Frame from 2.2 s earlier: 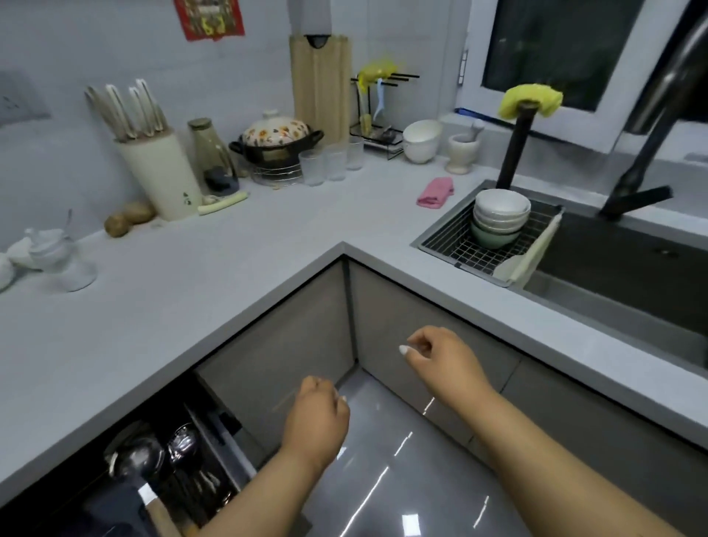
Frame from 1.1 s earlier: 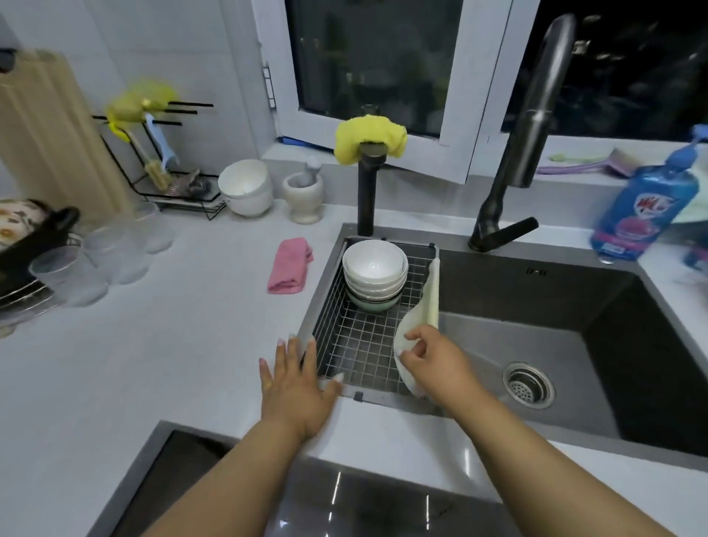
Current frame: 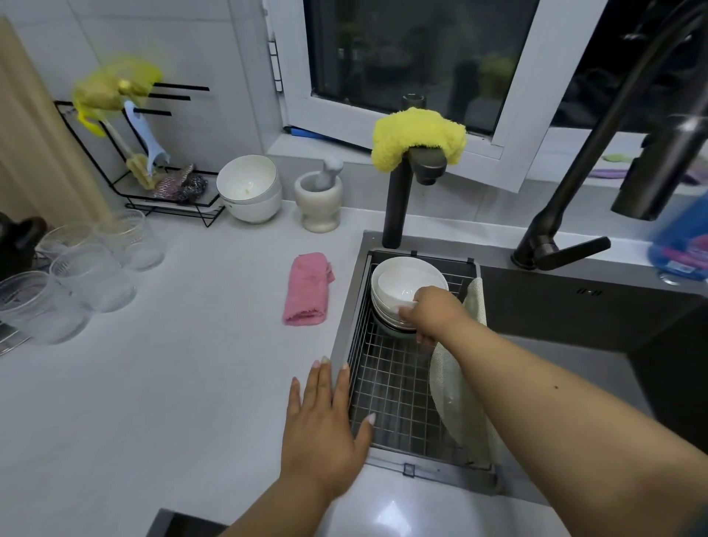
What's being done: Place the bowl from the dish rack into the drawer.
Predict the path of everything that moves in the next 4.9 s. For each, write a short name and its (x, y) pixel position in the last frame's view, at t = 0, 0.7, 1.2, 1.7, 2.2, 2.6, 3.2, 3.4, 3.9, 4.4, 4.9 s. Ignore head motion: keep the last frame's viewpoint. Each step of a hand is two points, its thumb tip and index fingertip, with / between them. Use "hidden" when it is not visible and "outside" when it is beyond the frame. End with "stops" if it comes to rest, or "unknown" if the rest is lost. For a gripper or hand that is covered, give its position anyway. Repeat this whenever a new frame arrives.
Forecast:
white ceramic bowl: (408, 285) (420, 305) (413, 506) outside hidden hidden hidden hidden hidden hidden hidden
left hand: (368, 410)/(342, 374) (357, 385)/(339, 360) (357, 498)/(366, 485) unknown
right hand: (398, 308)/(414, 321) (417, 333)/(439, 338) outside outside unknown

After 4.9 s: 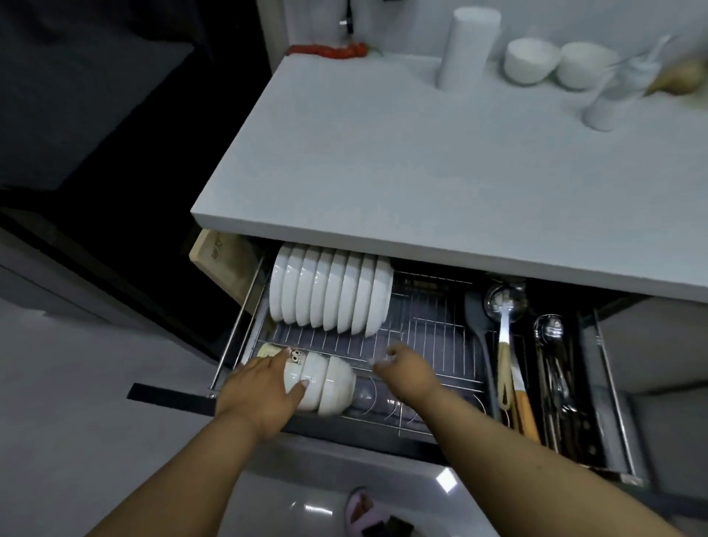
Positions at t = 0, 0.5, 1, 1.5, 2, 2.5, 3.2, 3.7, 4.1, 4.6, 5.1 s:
left hand: (305, 374)/(286, 344) (487, 373)/(466, 341) outside outside outside outside outside outside outside outside outside
right hand: (370, 360)/(385, 353) (595, 371)/(596, 363) outside outside outside outside outside outside outside outside outside

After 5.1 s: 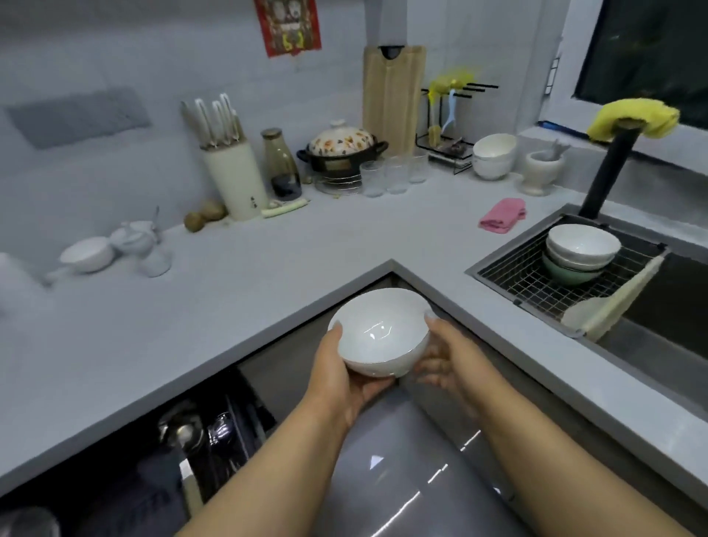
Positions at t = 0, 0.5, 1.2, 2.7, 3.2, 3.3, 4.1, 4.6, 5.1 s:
white ceramic bowl: (382, 331) (125, 455) outside outside outside outside hidden hidden hidden
left hand: (344, 324)/(370, 327) (81, 466)/(126, 460) outside outside outside outside (130, 495)/(136, 480) (361, 407)/(342, 428) (463, 359)/(450, 339)
right hand: (420, 312)/(409, 327) (169, 417)/(173, 423) outside outside outside outside (178, 453)/(200, 425) (410, 380)/(418, 364) (550, 361)/(556, 353)

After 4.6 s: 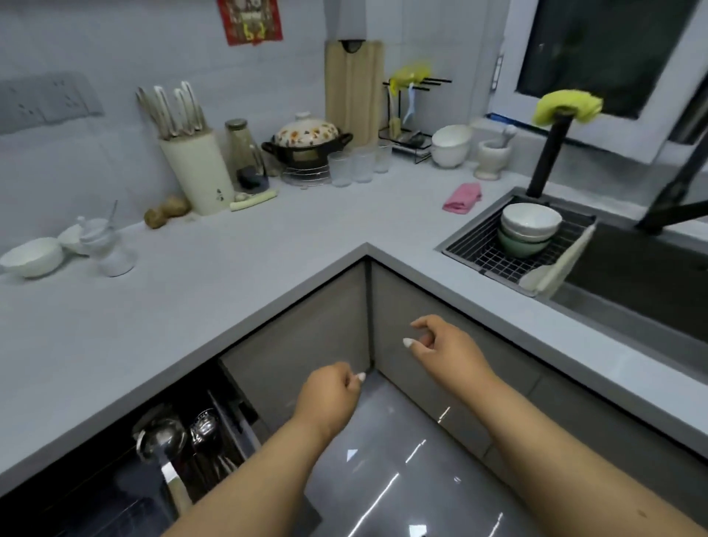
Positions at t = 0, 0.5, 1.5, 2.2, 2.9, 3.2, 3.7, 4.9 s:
white ceramic bowl: (531, 219) (531, 219) (531, 219) (538, 206) (517, 214) (500, 230) (456, 252) (165, 453)
left hand: (361, 370)/(346, 390) (446, 320)/(433, 306) (475, 234)/(469, 216) (473, 233)/(470, 215) (476, 199)/(478, 210) (482, 219)/(482, 233) (437, 254)/(439, 256) outside
right hand: (406, 338)/(410, 324) (521, 311)/(524, 305) (522, 227)/(536, 220) (524, 212)/(541, 217) (504, 227)/(527, 233) (492, 246)/(518, 249) (494, 236)/(496, 238) (192, 412)/(193, 416)

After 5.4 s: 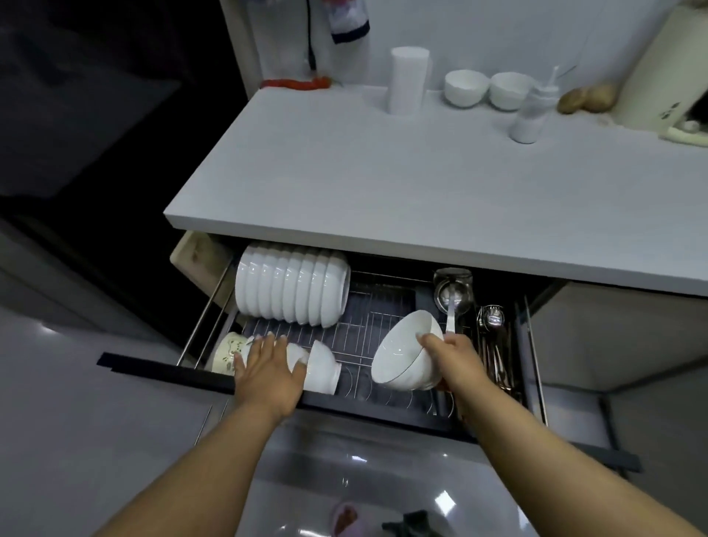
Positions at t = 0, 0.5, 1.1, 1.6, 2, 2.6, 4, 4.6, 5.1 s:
white ceramic bowl: (407, 351) (361, 366) (340, 375) (338, 373) (343, 371) stops
left hand: (300, 352)/(280, 331) (305, 355)/(293, 324) (305, 359)/(295, 332) (302, 359)/(295, 335) (305, 357)/(298, 334) (444, 338)/(430, 318) outside outside outside
right hand: (415, 334)/(423, 348) (351, 357)/(381, 346) (329, 371)/(356, 360) (321, 374)/(349, 363) (343, 348)/(363, 348) (505, 332)/(509, 327) outside outside outside

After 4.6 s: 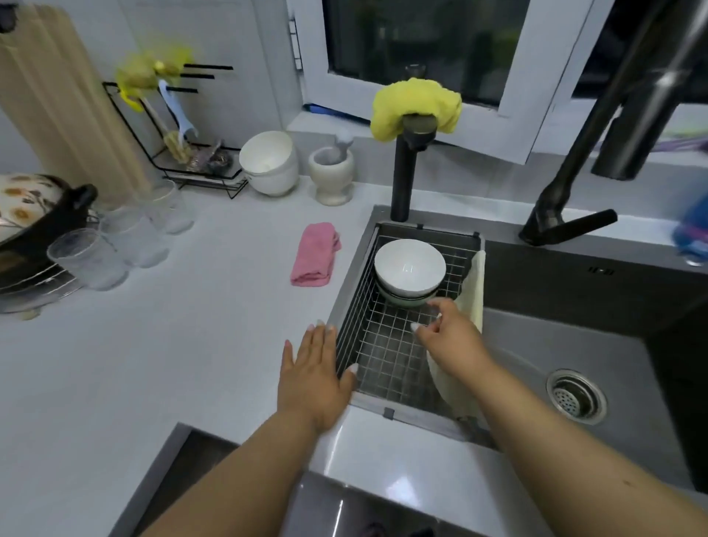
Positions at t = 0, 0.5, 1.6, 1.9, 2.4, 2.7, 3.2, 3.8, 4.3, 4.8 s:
white ceramic bowl: (409, 268) (408, 266) (405, 398) outside outside hidden hidden hidden hidden hidden
left hand: (352, 359)/(328, 319) (353, 344)/(334, 303) (368, 390)/(375, 380) outside outside unknown
right hand: (414, 321)/(425, 299) (402, 292)/(414, 296) (427, 452)/(445, 441) outside/(434, 476) outside outside unknown

